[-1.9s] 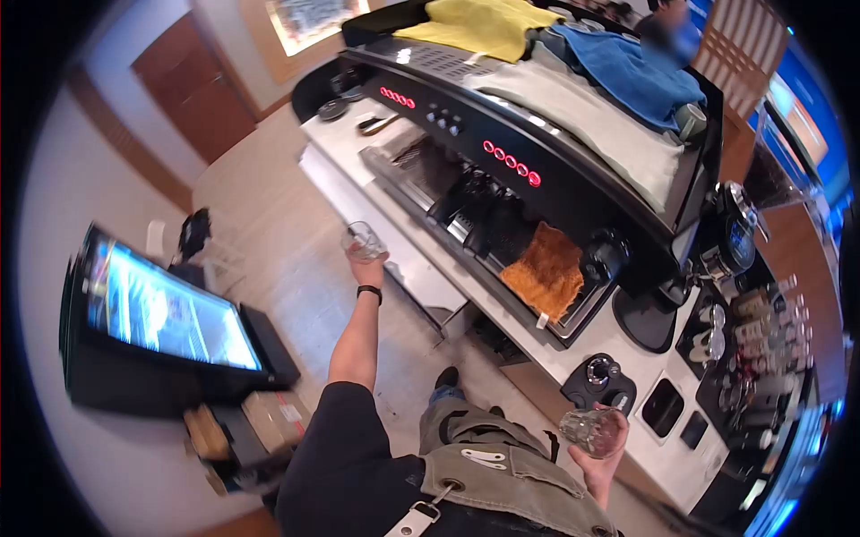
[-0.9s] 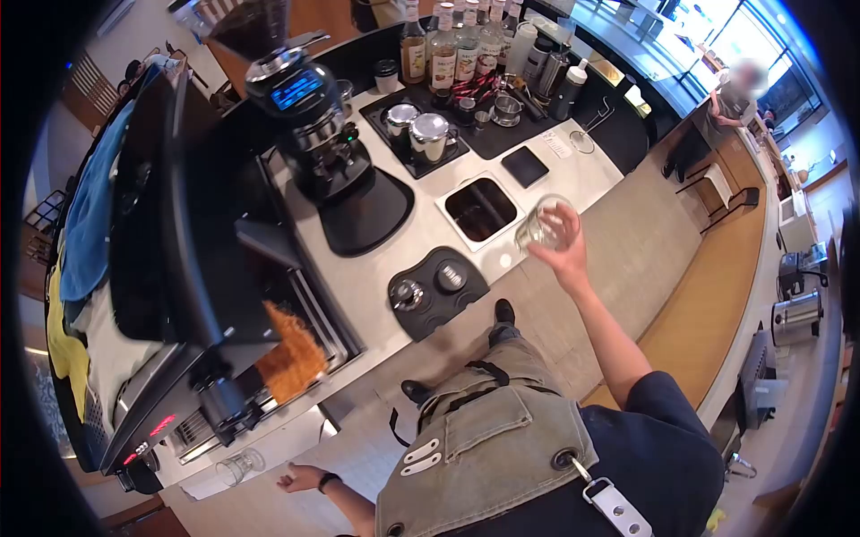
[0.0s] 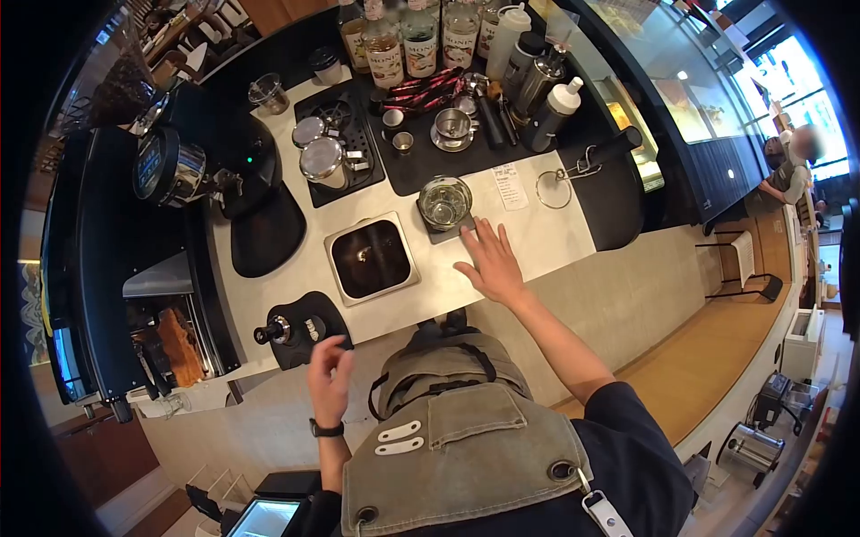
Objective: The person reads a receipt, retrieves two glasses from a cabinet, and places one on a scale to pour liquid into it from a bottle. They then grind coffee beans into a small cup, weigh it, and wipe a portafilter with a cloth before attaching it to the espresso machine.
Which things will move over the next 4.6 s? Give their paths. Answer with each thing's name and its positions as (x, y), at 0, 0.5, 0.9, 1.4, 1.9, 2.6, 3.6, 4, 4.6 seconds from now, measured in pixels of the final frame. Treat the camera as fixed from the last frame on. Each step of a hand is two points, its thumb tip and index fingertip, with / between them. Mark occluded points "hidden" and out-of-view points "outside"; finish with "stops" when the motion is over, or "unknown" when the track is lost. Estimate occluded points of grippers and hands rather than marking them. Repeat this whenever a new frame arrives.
left hand: (349, 354)/(340, 339) (403, 313)/(401, 292) (419, 300)/(416, 280) (425, 284)/(419, 267) (385, 233)/(377, 220) (444, 246)/(416, 189) stops
right hand: (459, 260)/(470, 222) (461, 257)/(468, 223) (464, 256)/(469, 224) (471, 251)/(472, 219) (472, 250)/(471, 221) (458, 165)/(453, 165) (423, 160)/(432, 182) (425, 162)/(428, 179) (431, 174)/(428, 179)

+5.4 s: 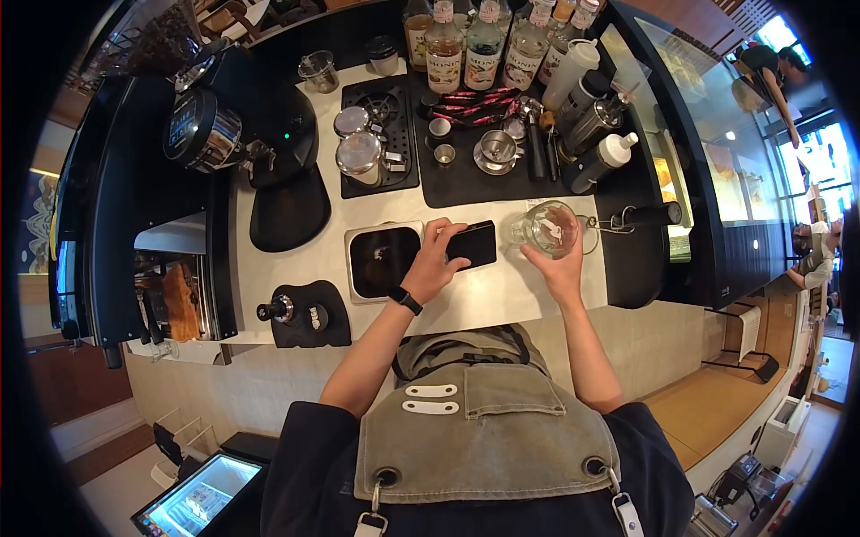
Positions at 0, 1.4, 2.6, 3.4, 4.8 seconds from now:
clear drinking glass: (542, 230) (472, 226) stops
left hand: (467, 267)/(463, 227) (423, 244)/(426, 213) (416, 288)/(417, 271) (384, 124)/(384, 143) outside
right hand: (523, 248)/(555, 209) (480, 265)/(501, 216) (510, 279)/(493, 251) (522, 276)/(533, 292) (526, 273)/(533, 288)

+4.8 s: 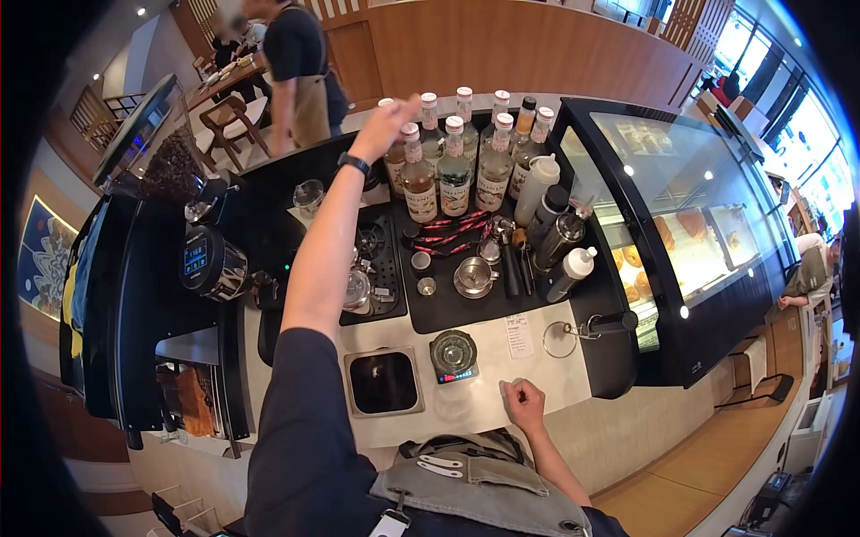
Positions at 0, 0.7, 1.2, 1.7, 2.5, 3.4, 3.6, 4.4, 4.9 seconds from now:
clear syrup bottle: (431, 137) (425, 102) (393, 20) (411, 531) (460, 461) (486, 448) (487, 453) (518, 442) (530, 403)
white bottle cap: (429, 98) (415, 36) (386, 160) outside (411, 470) (437, 431) (430, 443) (422, 425) (487, 451)
left hand: (421, 109)/(415, 113) (424, 46)/(411, 26) outside outside (406, 477)/(411, 465) (437, 444)/(443, 425) (424, 450)/(440, 431) (423, 418)/(426, 427) (479, 445)/(500, 438)
right hand: (507, 385)/(515, 396) (508, 387)/(516, 399) (520, 390)/(526, 382) (446, 535)/(416, 497) (471, 484)/(472, 443) (491, 473)/(503, 434) (494, 480)/(503, 439) (514, 471)/(531, 430) (521, 445)/(531, 390)

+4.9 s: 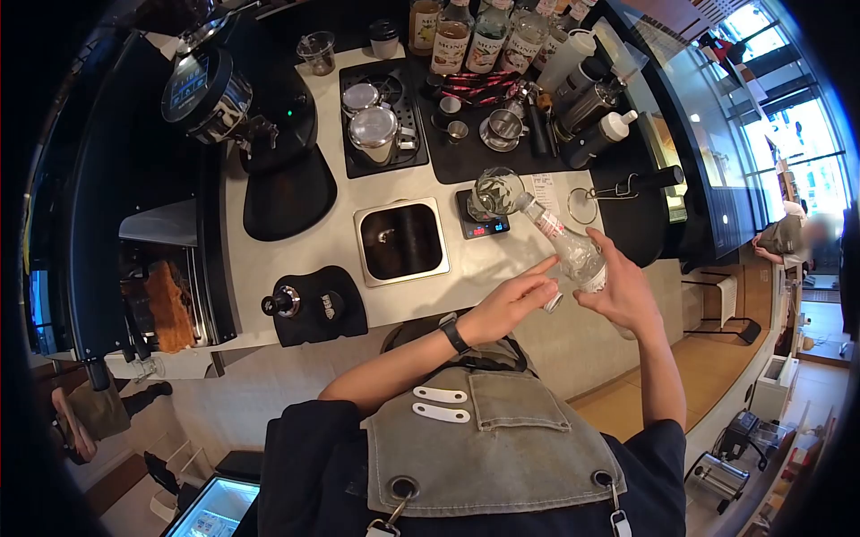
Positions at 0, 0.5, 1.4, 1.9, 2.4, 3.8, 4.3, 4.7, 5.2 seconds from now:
clear syrup bottle: (578, 255) (581, 248) (588, 244) (593, 240) (596, 237) (572, 242) (569, 237) (561, 257) (587, 273)
white bottle cap: (552, 301) (555, 289) (563, 287) (570, 286) (574, 286) (555, 279) (506, 209) (554, 202) (583, 226)
left hand: (549, 288)/(560, 287) (549, 274)/(564, 277) (558, 270)/(568, 287) (564, 271)/(579, 278) (567, 270)/(582, 274) (547, 263)/(561, 261) (504, 198)/(497, 212) (571, 215)/(547, 209) (581, 243)/(589, 210)
right hand: (584, 294)/(594, 229) (593, 285)/(592, 218) (603, 281)/(599, 211) (609, 279)/(605, 210) (614, 276)/(608, 206) (579, 276)/(583, 212) (548, 274)/(579, 210) (556, 296)/(571, 231) (593, 312)/(584, 246)

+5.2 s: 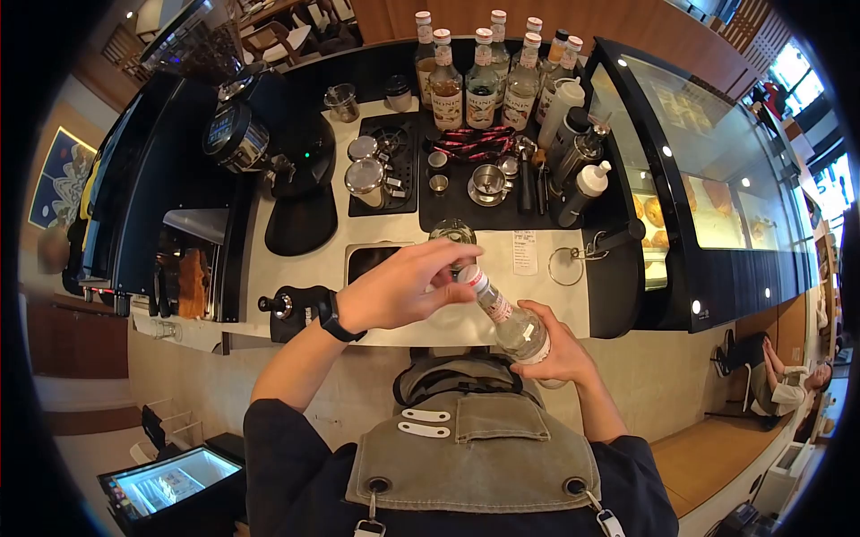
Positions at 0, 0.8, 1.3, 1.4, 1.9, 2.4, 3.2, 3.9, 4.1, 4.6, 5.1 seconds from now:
clear syrup bottle: (517, 330) (520, 366) (490, 338) (483, 359) (457, 316) outside outside (467, 44) (467, 54) (466, 55) (461, 49)
white bottle cap: (470, 277) (473, 332) (427, 282) (418, 272) (378, 228) (407, 72) outside (465, 1) (466, 14) stops
left hand: (465, 292)/(480, 261) (476, 318)/(501, 293) (417, 278)/(456, 254) (402, 302)/(442, 291) (271, 275)/(309, 168) unknown
right hand: (516, 371)/(521, 303) (533, 406)/(509, 332) (491, 394)/(491, 305) (490, 413)/(461, 321) (437, 390)/(408, 266) (537, 204)/(555, 182) (535, 311)/(547, 299) (528, 321)/(540, 310) (524, 323)/(536, 312) (517, 330)/(527, 322) (467, 278)/(488, 236)

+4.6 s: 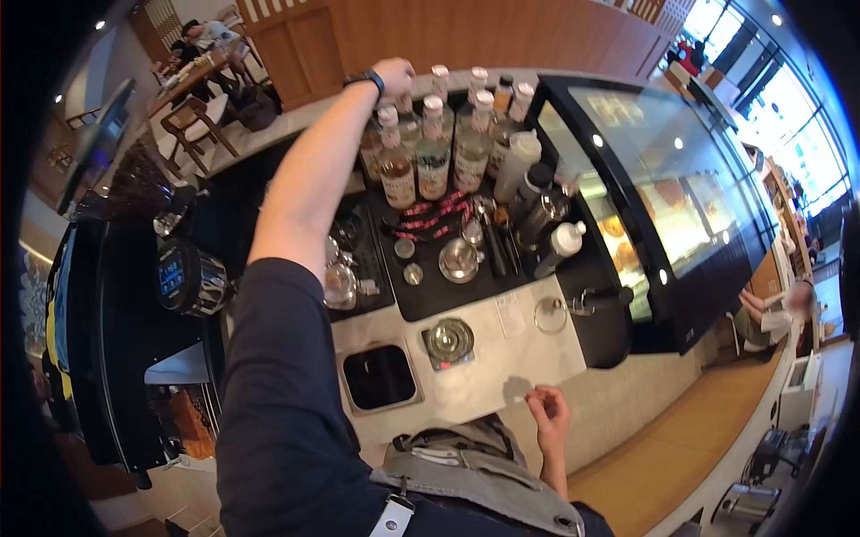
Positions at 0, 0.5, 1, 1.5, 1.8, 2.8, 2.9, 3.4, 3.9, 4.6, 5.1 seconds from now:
clear drinking glass: (450, 340) (450, 340) (447, 340) (486, 336) (474, 415) (354, 476) (302, 483) (184, 509) (148, 457) stops
left hand: (408, 79)/(412, 74) (367, 229)/(364, 211) (474, 366)/(428, 351) (473, 363)/(413, 350) (437, 437)/(386, 404) (351, 459)/(343, 430) (308, 505)/(279, 469) (193, 511)/(180, 502) (156, 456)/(147, 455) (164, 484)/(162, 482) (216, 507)/(218, 496)
right hand: (530, 399)/(536, 388) (472, 367)/(481, 323) (446, 364)/(445, 316) (471, 350)/(490, 306) (462, 433)/(490, 376) (354, 502)/(348, 441) (316, 506)/(291, 455) (195, 500)/(182, 475) (167, 465)/(170, 446) (187, 482)/(182, 471) (244, 499)/(239, 493)

